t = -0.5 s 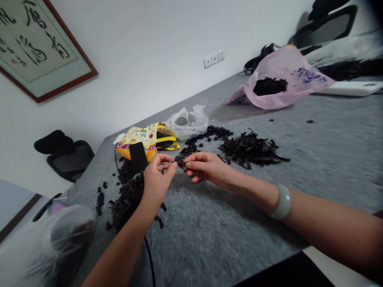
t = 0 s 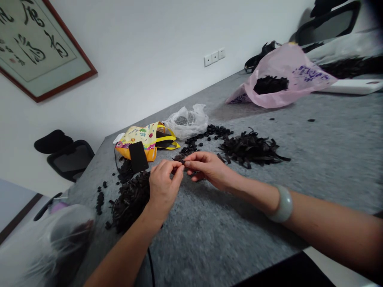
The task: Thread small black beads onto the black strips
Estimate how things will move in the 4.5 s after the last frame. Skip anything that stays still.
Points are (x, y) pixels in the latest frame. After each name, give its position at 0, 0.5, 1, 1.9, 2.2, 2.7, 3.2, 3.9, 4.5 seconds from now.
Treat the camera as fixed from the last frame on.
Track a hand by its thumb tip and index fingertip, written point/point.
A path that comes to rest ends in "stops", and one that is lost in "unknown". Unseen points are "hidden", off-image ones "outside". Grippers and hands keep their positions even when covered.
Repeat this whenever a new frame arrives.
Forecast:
small black strip: (183, 163) (183, 164) (183, 164) (184, 165) (185, 167) (178, 167) (148, 176) hidden hidden
small black strip: (221, 159) (221, 159) (221, 159) (221, 159) (221, 159) (221, 157) (221, 156) (196, 160) (188, 166)
left hand: (180, 166)/(182, 168) (182, 167)/(181, 166) (182, 166)/(179, 167) (185, 169)/(180, 163) (185, 170)/(188, 167) (178, 171)/(180, 167) (151, 178)/(150, 179) (190, 178)/(194, 179) (186, 170)/(185, 163)
right hand: (183, 164)/(185, 162) (183, 168)/(183, 167) (184, 169)/(182, 162) (184, 166)/(186, 167) (186, 169)/(189, 171) (192, 158)/(192, 162) (223, 158)/(223, 157) (200, 160)/(197, 163) (190, 167)/(190, 164)

